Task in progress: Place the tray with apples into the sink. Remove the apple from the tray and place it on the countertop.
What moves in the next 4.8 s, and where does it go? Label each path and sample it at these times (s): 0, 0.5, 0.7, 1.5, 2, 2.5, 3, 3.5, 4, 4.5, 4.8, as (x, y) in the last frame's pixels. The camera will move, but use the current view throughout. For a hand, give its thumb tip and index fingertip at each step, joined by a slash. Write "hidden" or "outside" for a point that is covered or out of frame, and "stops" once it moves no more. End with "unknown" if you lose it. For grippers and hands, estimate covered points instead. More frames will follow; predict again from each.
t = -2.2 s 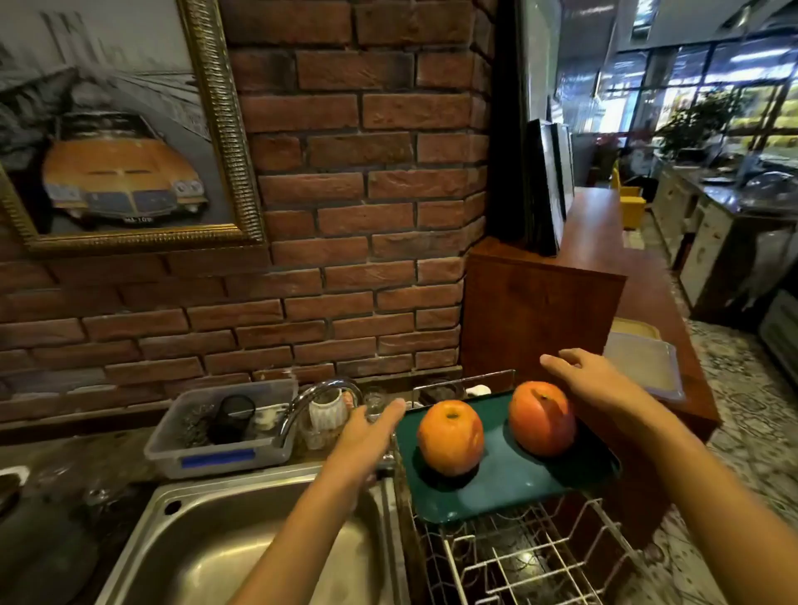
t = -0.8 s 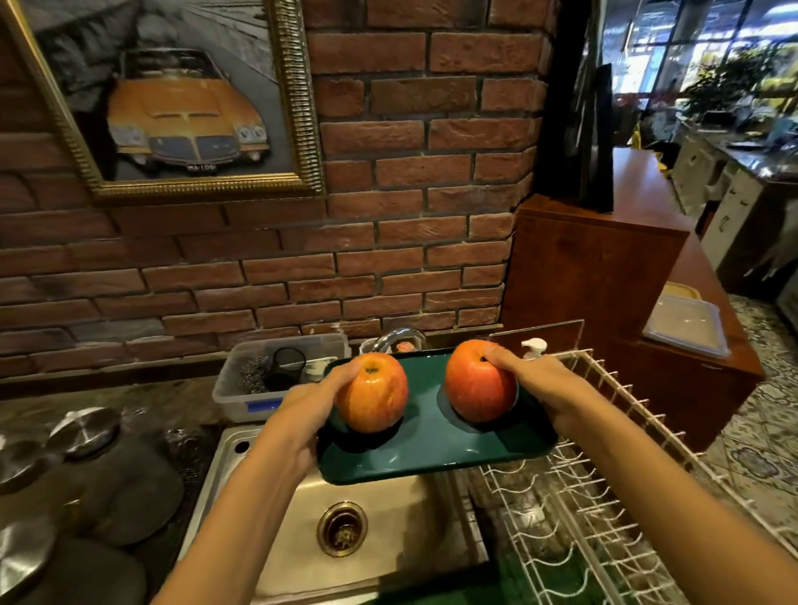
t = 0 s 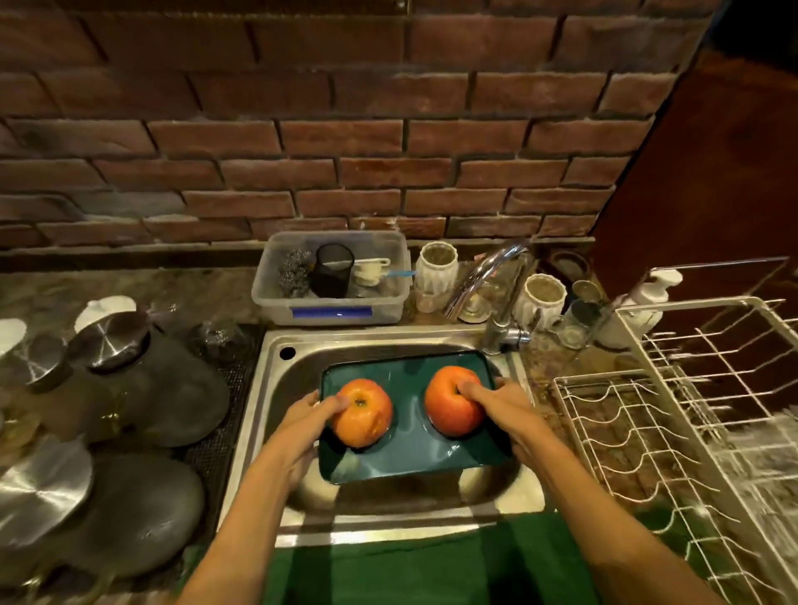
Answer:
dark green rectangular tray: (411, 418) (397, 431) (395, 434) stops
yellow-red apple: (360, 413) (356, 430) (356, 433) (355, 434) (357, 429) (359, 430) (309, 465) (254, 552) (244, 564) stops
red apple: (455, 400) (430, 423) (427, 428) (424, 432) (424, 430) (424, 430) (424, 430) (424, 430) (424, 430) (428, 425) (428, 423)
left hand: (350, 400)/(341, 394) (346, 423)/(332, 413) (350, 427)/(334, 416) (348, 428)/(338, 417) (375, 440)/(345, 409) (378, 451)/(352, 412) (333, 491)/(294, 438) (283, 582)/(232, 527) (368, 465)/(329, 419) (451, 443)/(420, 398) (450, 439)/(423, 403)
right hand: (457, 383)/(481, 381) (431, 414)/(452, 410) (426, 416)/(449, 415) (428, 417)/(452, 416) (504, 484)/(528, 451) (511, 497)/(533, 461) (511, 493)/(533, 460) (510, 491)/(531, 461) (510, 495)/(530, 458) (512, 502)/(530, 462) (513, 502)/(530, 463)

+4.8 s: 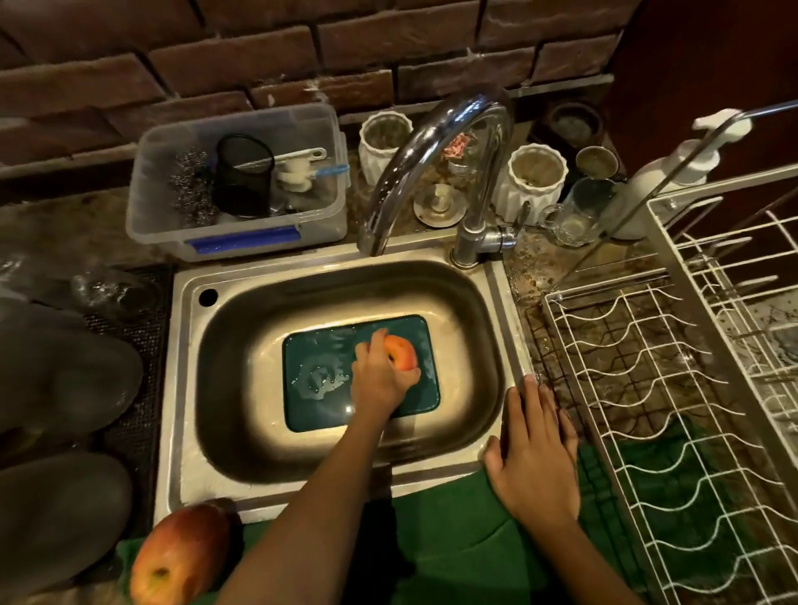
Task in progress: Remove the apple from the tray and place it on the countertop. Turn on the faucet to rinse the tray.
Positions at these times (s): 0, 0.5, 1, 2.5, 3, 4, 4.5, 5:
dark green rectangular tray: (357, 372) (357, 372) (357, 372) (357, 372) (357, 372) (359, 372) (369, 385) (372, 355)
red apple: (395, 357) (232, 462) outside outside stops
left hand: (422, 374)/(388, 333) (261, 496)/(174, 443) outside (349, 440)/(323, 400) (348, 440)/(323, 398) (301, 385)/(272, 374) (308, 386)/(305, 404) (324, 381)/(330, 386)
right hand: (495, 442)/(516, 395) (495, 435)/(516, 393) (497, 439)/(516, 407) (492, 416)/(502, 385) (528, 193)/(523, 212) (428, 346)/(423, 358) (434, 332)/(433, 346) (431, 295)/(422, 292)

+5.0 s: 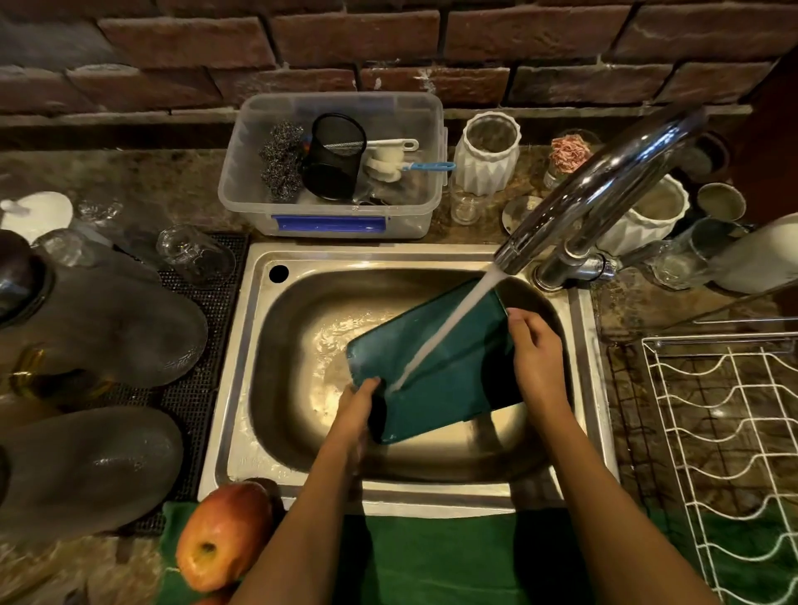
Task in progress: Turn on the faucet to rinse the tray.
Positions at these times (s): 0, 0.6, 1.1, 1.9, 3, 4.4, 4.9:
dark green rectangular tray: (434, 363) (409, 370) (414, 390) (433, 352) (431, 362) (431, 359) (422, 377)
left hand: (378, 378)/(380, 384) (341, 348)/(332, 343) (346, 396)/(339, 408) (360, 357)/(343, 336) (376, 394)/(361, 389) (379, 392)/(360, 386) (352, 372)/(342, 363)
right hand: (514, 314)/(501, 309) (492, 360)/(476, 361) (496, 336)/(483, 348) (534, 342)/(531, 318) (518, 311)/(510, 290) (516, 306)/(511, 283) (503, 365)/(497, 344)

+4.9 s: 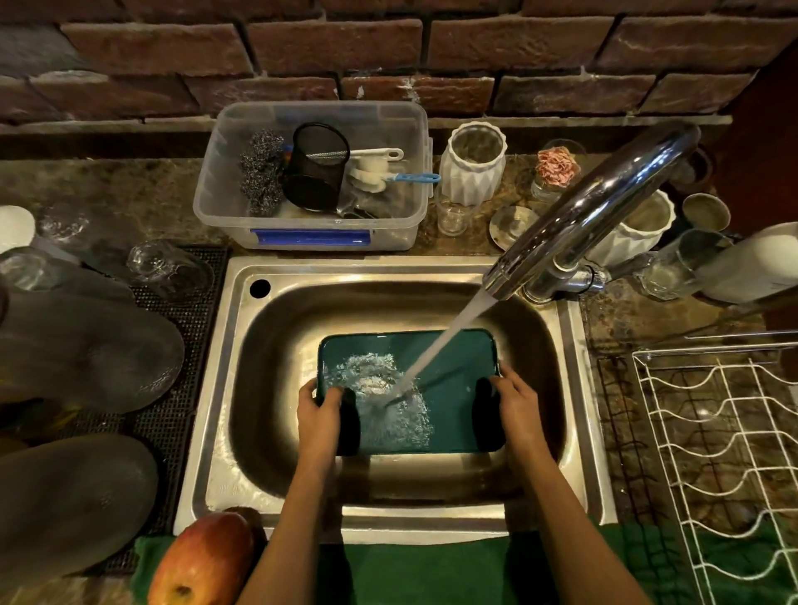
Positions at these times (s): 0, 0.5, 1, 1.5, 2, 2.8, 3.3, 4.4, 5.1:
chrome faucet handle: (608, 276) (608, 276) (608, 276) (608, 276) (608, 276) (612, 278) (601, 276) (592, 276) (597, 279)
left hand: (338, 389)/(328, 379) (342, 389)/(334, 382) (341, 389)/(333, 382) (334, 393)/(327, 386) (343, 432)/(322, 396) (381, 519)/(360, 465) (381, 518)/(359, 464) (381, 517)/(359, 463) (331, 401)/(320, 390)
right hand: (493, 379)/(487, 358) (475, 384)/(465, 368) (474, 389)/(471, 368) (470, 388)/(466, 373) (493, 389)/(499, 375) (644, 268)/(613, 266) (643, 260)/(596, 262) (627, 251)/(612, 255) (490, 389)/(484, 394)

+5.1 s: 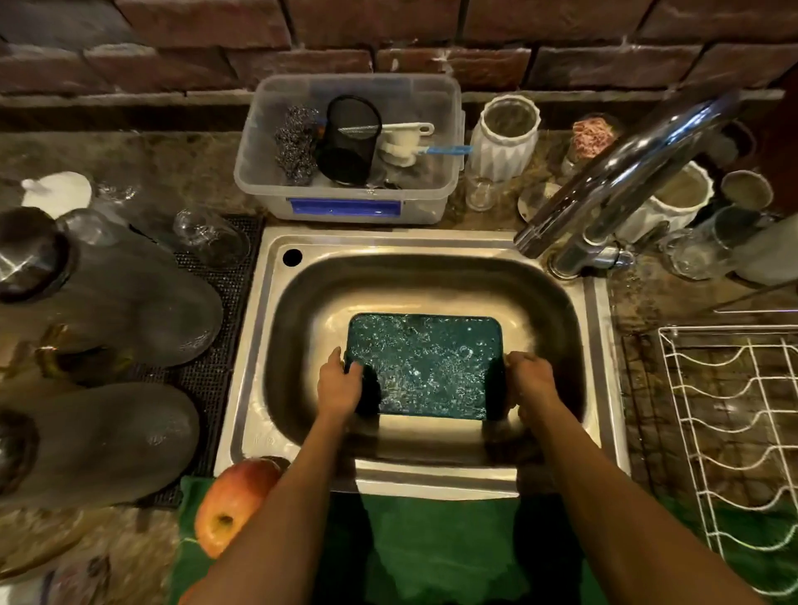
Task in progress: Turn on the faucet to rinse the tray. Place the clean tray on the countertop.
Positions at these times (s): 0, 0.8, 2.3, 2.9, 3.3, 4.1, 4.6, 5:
dark green rectangular tray: (425, 365) (431, 366) (432, 307) (447, 385) (455, 505) (444, 509) (437, 514) (437, 514)
left hand: (356, 368)/(345, 359) (347, 381)/(360, 372) (301, 359)/(296, 338) (306, 449)/(311, 436) (321, 567)/(334, 553) (308, 598)/(316, 570) outside/(314, 579) outside/(314, 586)
right hand: (510, 365)/(505, 369) (505, 372)/(500, 361) (564, 344)/(575, 325) (593, 453)/(591, 422) (591, 579)/(570, 577) (575, 592)/(558, 580) (586, 510)/(604, 470) (563, 476)/(574, 431)

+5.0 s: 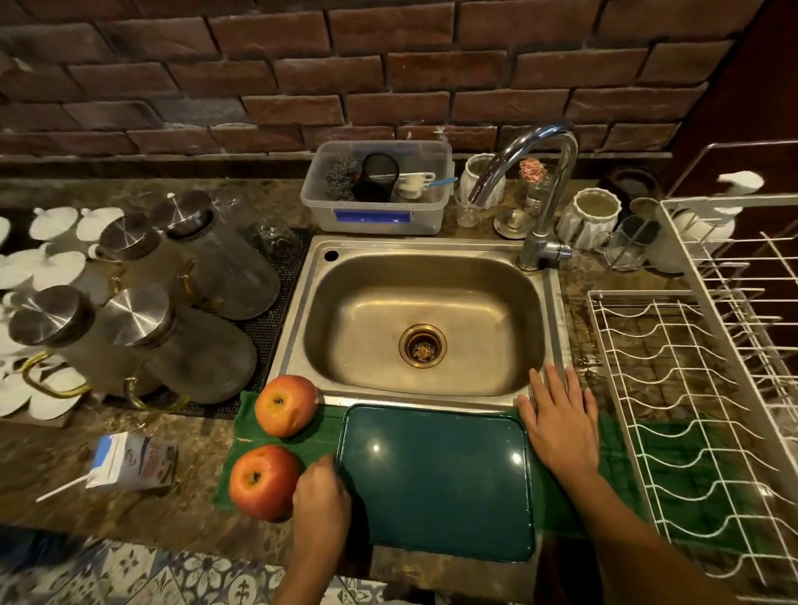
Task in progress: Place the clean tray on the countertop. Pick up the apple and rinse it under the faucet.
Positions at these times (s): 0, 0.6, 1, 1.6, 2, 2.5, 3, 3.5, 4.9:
red apple: (266, 482) (269, 477) (247, 473) (396, 293) (446, 279) (449, 276) (448, 279) (453, 277) (446, 264)
chrome faucet handle: (566, 251) (566, 251) (566, 251) (566, 251) (566, 251) (562, 249) (569, 220) stops
left hand: (326, 483)/(335, 468) (309, 484)/(235, 455) (290, 473)/(219, 453) (427, 311)/(378, 260) (473, 297)/(433, 250) (475, 266)/(427, 252) (441, 247)/(439, 260) (465, 255)/(449, 237) (454, 239)/(449, 229)
right hand: (524, 395)/(536, 373) (525, 395)/(536, 372) (525, 397)/(535, 374) (525, 396)/(533, 370) (539, 328)/(541, 324) (590, 213)/(584, 239) (483, 240)/(484, 223) (454, 250)/(443, 249) (460, 240)/(447, 242)

